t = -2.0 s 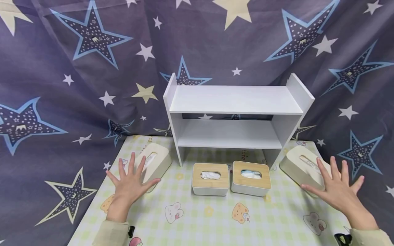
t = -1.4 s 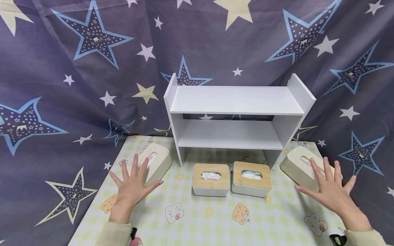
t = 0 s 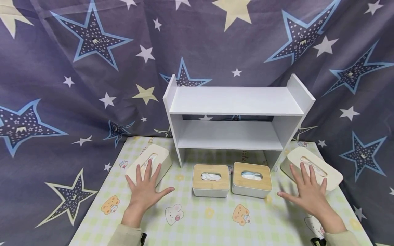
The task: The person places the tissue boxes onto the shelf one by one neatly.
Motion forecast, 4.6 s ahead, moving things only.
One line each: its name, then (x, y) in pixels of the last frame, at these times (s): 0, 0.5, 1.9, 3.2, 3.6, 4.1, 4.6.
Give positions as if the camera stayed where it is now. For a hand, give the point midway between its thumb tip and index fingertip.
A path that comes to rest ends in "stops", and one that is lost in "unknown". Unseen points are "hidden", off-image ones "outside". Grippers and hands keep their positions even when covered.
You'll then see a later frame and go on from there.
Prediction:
left hand: (163, 176) (167, 176) (178, 176) (192, 180) (192, 181) (191, 180) (189, 176)
right hand: (278, 177) (270, 177) (245, 179) (226, 189) (224, 190) (224, 188) (225, 183)

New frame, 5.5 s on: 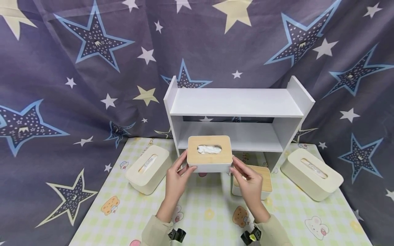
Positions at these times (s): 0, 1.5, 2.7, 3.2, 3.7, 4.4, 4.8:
white tissue box with wooden lid: (209, 153) (203, 137) (201, 134) (199, 132) stops
left hand: (187, 157) (181, 140) (179, 142) (178, 142) (179, 144) (184, 152) (189, 159)
right hand: (227, 163) (218, 142) (212, 145) (210, 144) (207, 146) (216, 149) (224, 155)

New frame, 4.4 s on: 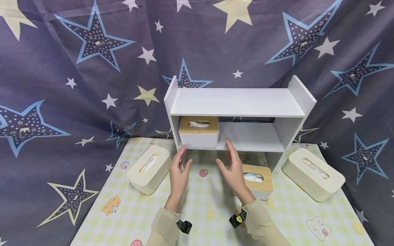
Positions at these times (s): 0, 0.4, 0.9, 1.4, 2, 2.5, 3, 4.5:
left hand: (184, 152) (190, 159) (202, 166) (209, 168) (219, 171) (224, 175) (228, 177) (231, 180)
right hand: (217, 149) (225, 155) (239, 161) (254, 168) (262, 173) (263, 177) (263, 180) (262, 184)

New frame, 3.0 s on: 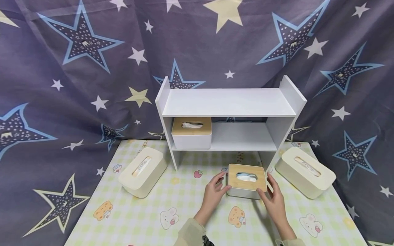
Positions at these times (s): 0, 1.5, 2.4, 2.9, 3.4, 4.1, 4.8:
white tissue box with wooden lid: (247, 180) (246, 180) (249, 174) (250, 171) (253, 166) (254, 159) (254, 153)
left hand: (222, 178) (225, 180) (225, 176) (227, 173) (228, 170) (228, 163) (229, 157)
right hand: (257, 179) (255, 183) (259, 178) (262, 176) (265, 172) (267, 165) (267, 159)

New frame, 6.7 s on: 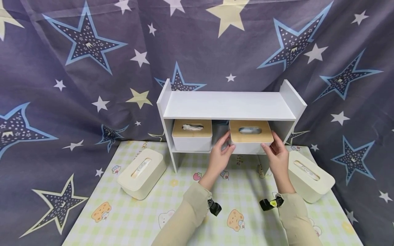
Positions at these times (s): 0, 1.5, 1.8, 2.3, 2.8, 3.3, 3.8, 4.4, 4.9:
left hand: (227, 137) (218, 157) (206, 160) (179, 163) (140, 168) (120, 180) stops
right hand: (262, 137) (257, 159) (247, 165) (233, 170) (221, 172) (212, 173) (200, 173) (181, 174) (169, 177)

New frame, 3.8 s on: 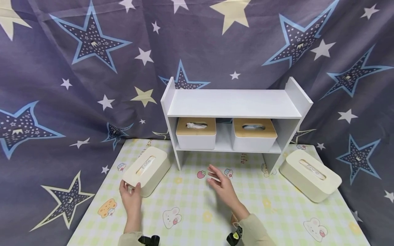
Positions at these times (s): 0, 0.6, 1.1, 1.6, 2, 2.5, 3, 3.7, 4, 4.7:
cream rounded tissue box: (147, 172) (148, 174) (151, 175) (153, 179) (156, 180) (165, 180) (179, 174) (193, 158) (199, 145) (206, 105)
left hand: (125, 181) (122, 180) (125, 180) (130, 186) (132, 187) (138, 185) (150, 182) (160, 169) (164, 158) (166, 115)
right hand: (204, 171) (185, 172) (173, 175) (171, 177) (176, 176) (186, 177) (202, 175) (220, 163) (227, 153) (238, 116)

